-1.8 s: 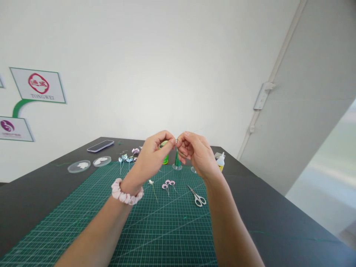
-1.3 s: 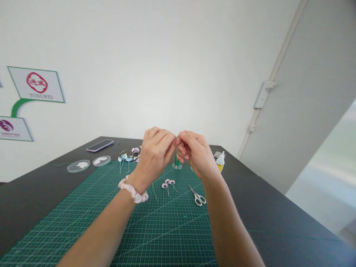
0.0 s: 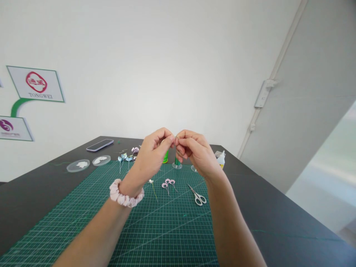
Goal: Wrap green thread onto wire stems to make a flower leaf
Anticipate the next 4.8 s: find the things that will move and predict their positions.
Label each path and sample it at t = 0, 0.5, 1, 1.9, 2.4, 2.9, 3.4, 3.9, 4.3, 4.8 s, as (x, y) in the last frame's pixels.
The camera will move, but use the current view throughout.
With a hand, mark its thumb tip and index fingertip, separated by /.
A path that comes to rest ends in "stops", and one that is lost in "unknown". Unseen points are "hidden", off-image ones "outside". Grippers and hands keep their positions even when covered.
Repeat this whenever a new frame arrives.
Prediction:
left hand: (174, 136)/(174, 147) (172, 138)/(174, 147) (171, 134)/(175, 149) (175, 139)/(176, 148) (176, 137)/(176, 146) (176, 135)/(179, 149) (176, 141)/(172, 155) (178, 138)/(177, 150) (172, 136)/(171, 149) (177, 139)/(176, 150)
right hand: (178, 141)/(178, 146) (176, 134)/(178, 145) (175, 133)/(179, 147) (179, 141)/(180, 146) (178, 136)/(180, 144) (178, 134)/(182, 146) (176, 139)/(178, 154) (178, 134)/(180, 147) (175, 138)/(178, 145) (176, 130)/(181, 145)

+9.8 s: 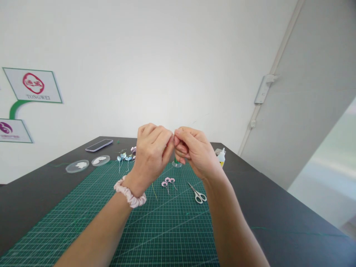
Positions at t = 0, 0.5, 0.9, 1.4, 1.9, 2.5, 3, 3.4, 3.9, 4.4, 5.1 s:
green thread-wrapped leaf on thin wire: (174, 135) (169, 139) (169, 140) (165, 138) (173, 144) (170, 141) (167, 137) (166, 136) (168, 138) (169, 141) (166, 137)
left hand: (173, 136)/(172, 149) (168, 138)/(167, 153) (169, 139)/(167, 151) (163, 137)/(164, 147) (172, 142)/(171, 153) (169, 139)/(169, 155) (167, 138)/(165, 149) (163, 135)/(164, 145) (168, 139)/(167, 150) (168, 140)/(168, 152) (163, 136)/(164, 146)
right hand: (172, 129)/(178, 145) (168, 135)/(172, 152) (169, 137)/(172, 151) (167, 140)/(167, 148) (172, 136)/(179, 149) (169, 137)/(172, 153) (169, 142)/(170, 150) (169, 137)/(171, 146) (167, 132)/(174, 146) (169, 137)/(172, 151) (169, 137)/(171, 145)

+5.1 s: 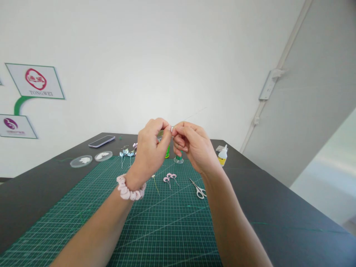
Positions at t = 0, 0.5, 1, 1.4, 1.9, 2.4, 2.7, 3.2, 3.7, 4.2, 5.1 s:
left hand: (168, 128)/(170, 138) (174, 132)/(172, 143) (177, 131)/(177, 147) (176, 132)/(174, 144) (171, 126)/(172, 136) (173, 128)/(174, 139) (172, 126)/(176, 141) (179, 132)/(178, 141) (172, 127)/(174, 137) (175, 128)/(176, 138) (177, 130)/(177, 139)
right hand: (175, 129)/(177, 137) (173, 126)/(180, 139) (178, 129)/(182, 142) (176, 128)/(178, 142) (175, 127)/(180, 138) (174, 124)/(181, 137) (176, 128)/(180, 140) (179, 124)/(182, 140) stops

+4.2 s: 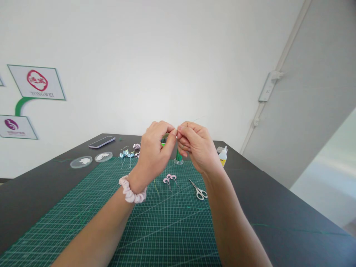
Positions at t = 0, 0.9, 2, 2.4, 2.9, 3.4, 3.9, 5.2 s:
left hand: (175, 130)/(176, 140) (177, 132)/(177, 141) (174, 130)/(176, 147) (180, 133)/(177, 147) (178, 131)/(180, 142) (176, 132)/(177, 142) (178, 134)/(175, 150) (177, 127)/(178, 137)
right hand: (176, 126)/(181, 138) (182, 132)/(181, 139) (176, 127)/(180, 143) (180, 127)/(183, 143) (182, 133)/(183, 140) (178, 127)/(181, 140) (177, 131)/(177, 149) (178, 128)/(181, 132)

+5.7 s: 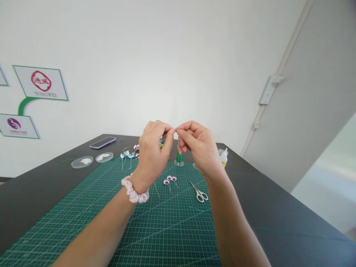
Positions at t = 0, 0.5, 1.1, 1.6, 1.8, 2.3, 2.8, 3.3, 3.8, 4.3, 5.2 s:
left hand: (172, 130)/(174, 139) (174, 131)/(174, 141) (174, 129)/(178, 143) (178, 133)/(177, 140) (181, 132)/(181, 139) (172, 131)/(174, 140) (176, 134)/(176, 144) (178, 133)/(178, 146) (180, 133)/(177, 143) (175, 130)/(176, 138) (176, 132)/(176, 141)

